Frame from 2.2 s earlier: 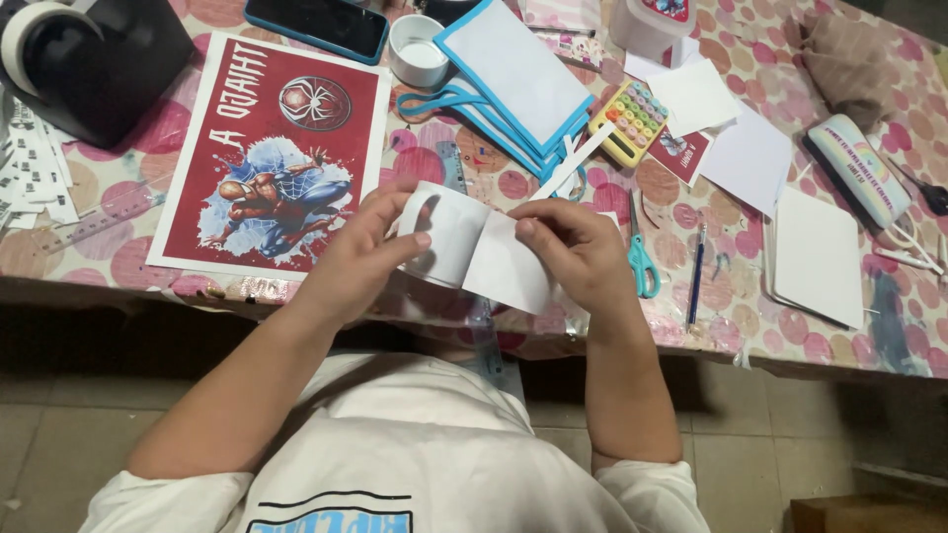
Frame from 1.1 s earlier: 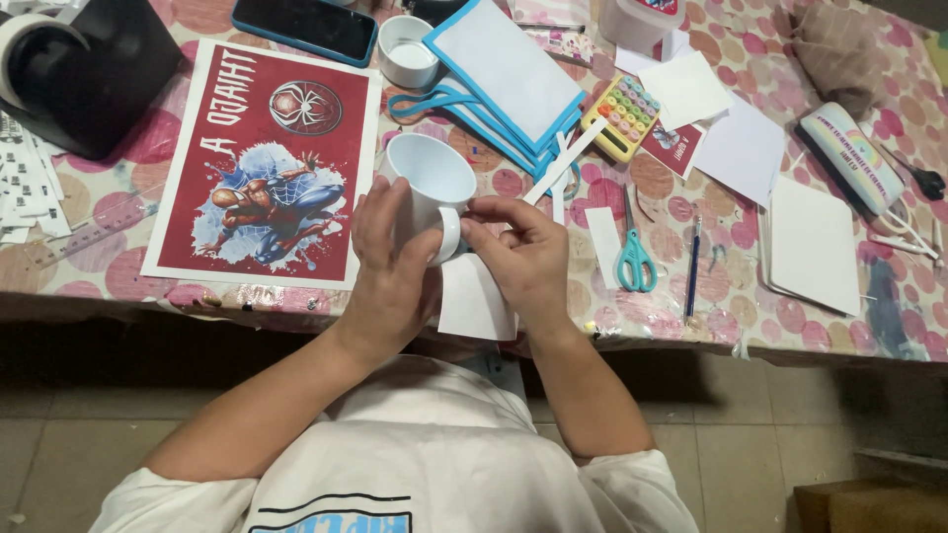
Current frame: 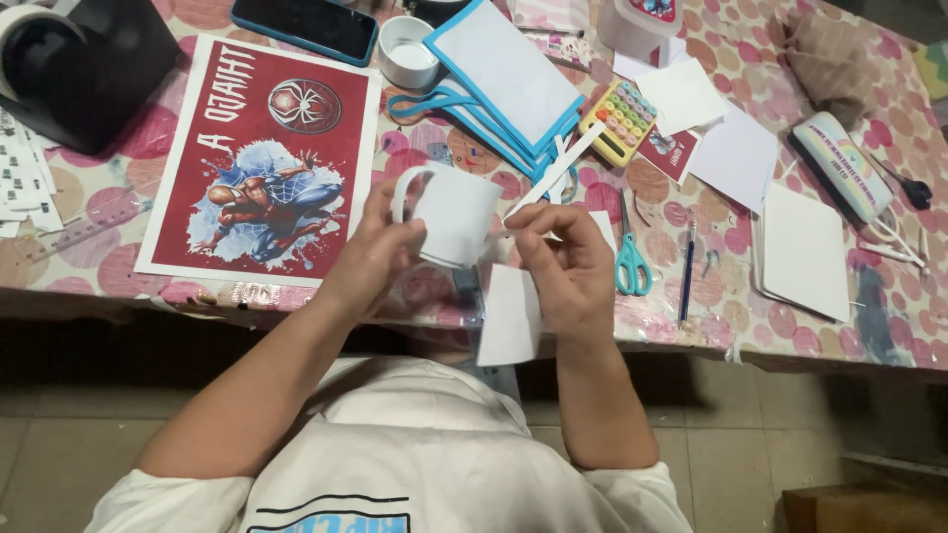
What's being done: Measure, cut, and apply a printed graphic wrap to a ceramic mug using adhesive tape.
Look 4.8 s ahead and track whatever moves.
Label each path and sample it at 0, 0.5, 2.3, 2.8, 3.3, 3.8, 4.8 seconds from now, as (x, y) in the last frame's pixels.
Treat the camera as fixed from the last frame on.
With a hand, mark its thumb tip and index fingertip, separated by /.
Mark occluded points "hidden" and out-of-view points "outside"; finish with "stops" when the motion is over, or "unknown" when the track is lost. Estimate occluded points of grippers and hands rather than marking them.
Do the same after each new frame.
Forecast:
white ceramic mug: (450, 215) (457, 230) (473, 214) (474, 212) (477, 206) (476, 205) (489, 206)
printed paper mug wrap: (508, 312) (487, 262) (512, 240) (506, 226) (502, 215) (502, 221) (514, 219)
left hand: (424, 228)/(418, 196) (415, 216)/(433, 210) (474, 251)/(433, 236) (469, 245)/(431, 236) (474, 253)/(436, 237) (488, 264)/(446, 248) (501, 283)/(468, 243)
right hand: (526, 233)/(532, 236) (530, 194)/(536, 202) outside (489, 253)/(500, 219) (486, 259)/(478, 236) (497, 256)/(534, 214) (517, 242)/(527, 184)

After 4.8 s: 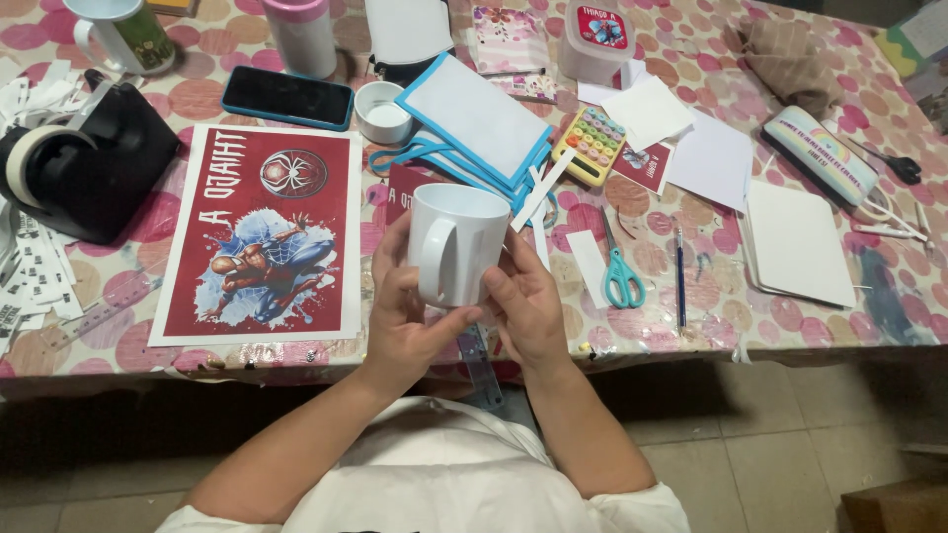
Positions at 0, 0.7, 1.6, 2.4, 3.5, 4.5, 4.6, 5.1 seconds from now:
white ceramic mug: (458, 243) (491, 246) (479, 252) (437, 260) (427, 262) stops
printed paper mug wrap: (483, 252) (421, 225) (448, 264) (410, 273) (463, 269) (400, 271) (401, 271) (456, 263)
left hand: (477, 313)/(441, 279) (463, 336)/(421, 293) (449, 265)/(438, 195) (431, 293)/(449, 225) (411, 298)/(449, 224) (428, 299)/(451, 220) (427, 300)/(451, 220) (408, 302)/(446, 230)
right hand: (489, 272)/(495, 217) (516, 272)/(501, 213) (516, 267)/(481, 212) (448, 314)/(476, 274) (440, 339)/(528, 226) (431, 320)/(475, 255) (433, 319)/(474, 255) (424, 327)/(462, 253)

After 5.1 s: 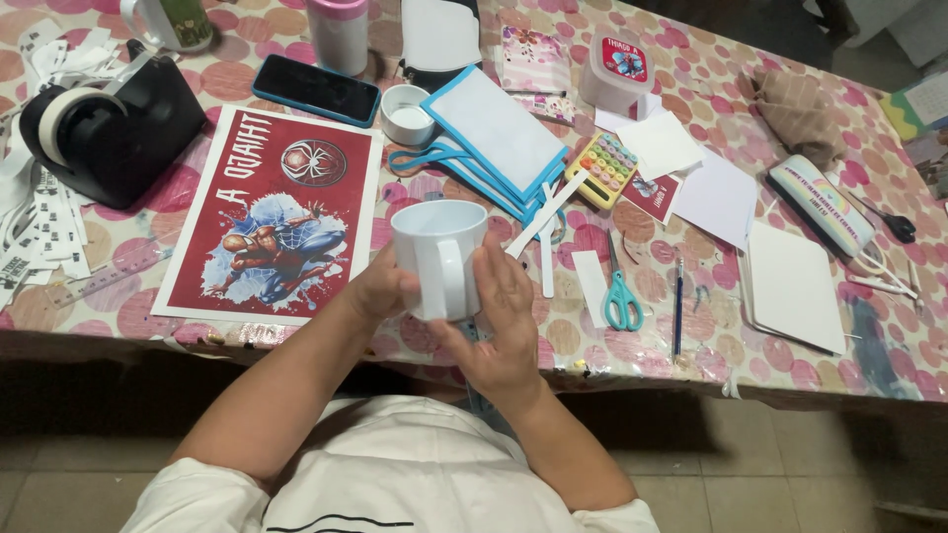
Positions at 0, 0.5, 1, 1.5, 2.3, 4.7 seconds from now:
white ceramic mug: (440, 258) (436, 305) (464, 257) (469, 260) (472, 259) (461, 243)
printed paper mug wrap: (471, 264) (410, 296) (473, 294) (472, 298) (475, 296) (474, 283)
left hand: (420, 297)/(462, 232) (412, 286)/(490, 245) (456, 292)/(433, 203) (458, 289)/(444, 214) (464, 292)/(448, 213) (462, 279)/(437, 204)
right hand: (434, 322)/(480, 253) (477, 312)/(471, 297) (501, 274)/(495, 264) (506, 280)/(498, 270) (512, 281)/(503, 270) (626, 519)/(585, 526)

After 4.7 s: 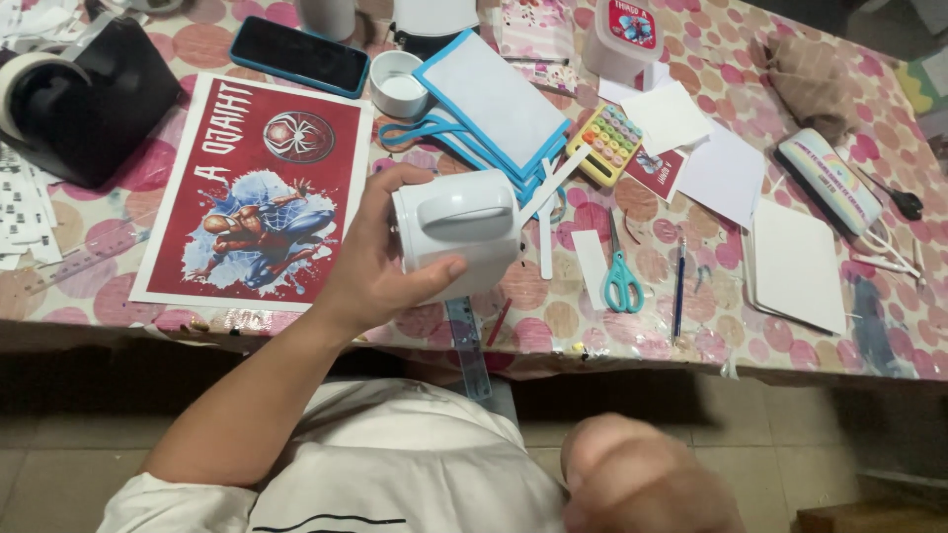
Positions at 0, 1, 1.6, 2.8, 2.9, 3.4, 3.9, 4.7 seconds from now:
white ceramic mug: (456, 227) (460, 219) (461, 228) (475, 214) (475, 215) (467, 215) stops
printed paper mug wrap: (471, 269) (463, 309) (464, 302) (480, 241) (480, 237) (472, 225) (469, 217) (470, 225)
left hand: (458, 265)/(430, 183) (470, 269)/(427, 181) (468, 279)/(426, 188) (470, 272)/(437, 160) (465, 271)/(436, 161) (465, 269)/(422, 150) (463, 260)/(434, 168) (466, 257)/(446, 176)
right hand: outside (485, 243)/(499, 238) (502, 243)/(526, 208) (495, 260)/(500, 234) (499, 252)/(498, 232) (485, 260)/(489, 238) stops

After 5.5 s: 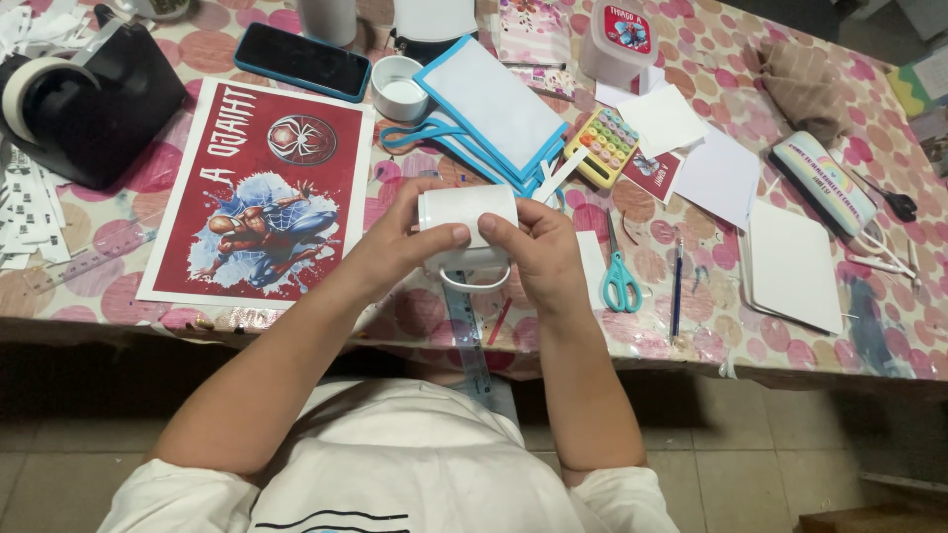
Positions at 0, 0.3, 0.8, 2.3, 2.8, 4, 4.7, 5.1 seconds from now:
white ceramic mug: (468, 232) (463, 229) (451, 198) (438, 189) stops
printed paper mug wrap: (468, 212) (463, 206) (436, 176) (410, 191) (408, 190) stops
left hand: (466, 238)/(449, 190) (462, 221)/(446, 195) (429, 178)/(446, 185) (407, 203)/(431, 174) (409, 200)/(417, 172) (402, 199)/(426, 169) (386, 191)/(439, 173) (384, 192)/(440, 174)
right hand: (479, 221)/(483, 204) (485, 221)/(486, 206) (530, 192)/(520, 174) (482, 203)/(509, 161) (481, 202)/(505, 162) (480, 203)/(509, 163) (473, 208)/(507, 171) (468, 211)/(506, 171)

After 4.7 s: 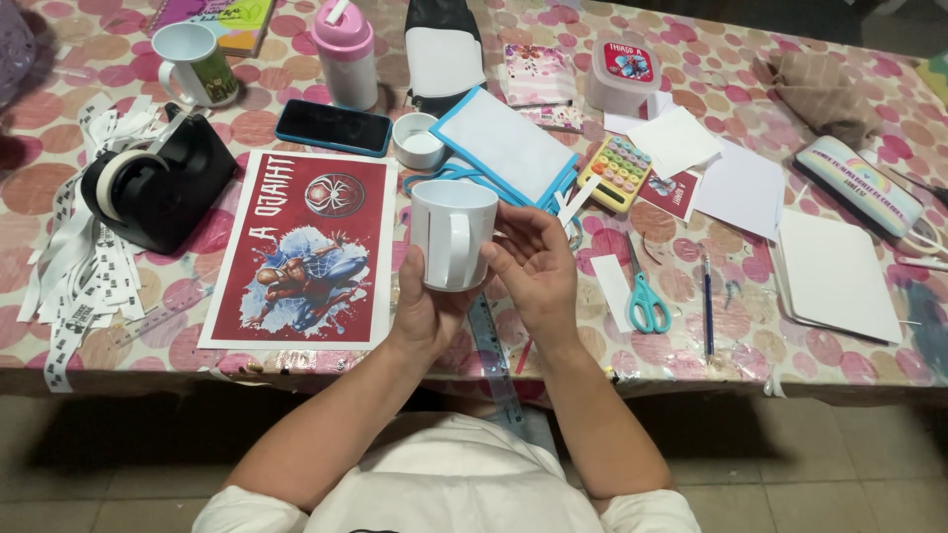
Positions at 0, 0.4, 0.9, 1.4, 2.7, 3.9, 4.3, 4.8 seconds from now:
white ceramic mug: (453, 234) (456, 235) (463, 239) (478, 236) (471, 230) (472, 251) stops
printed paper mug wrap: (421, 232) (421, 233) (428, 191) (488, 267) (496, 299) (472, 293) stops
left hand: (406, 239)/(454, 217) (404, 240)/(456, 218) (408, 234)/(441, 198) (463, 290)/(438, 202) (464, 290)/(437, 202) (455, 282)/(444, 206) (461, 287)/(443, 204) (464, 290)/(445, 204)
right hand: (485, 248)/(513, 211) (480, 251)/(511, 212) (484, 264)/(505, 238) (490, 263)/(516, 248) (511, 268)/(521, 266) (506, 271)/(522, 258) (503, 274)/(511, 258) (511, 275)/(515, 262)

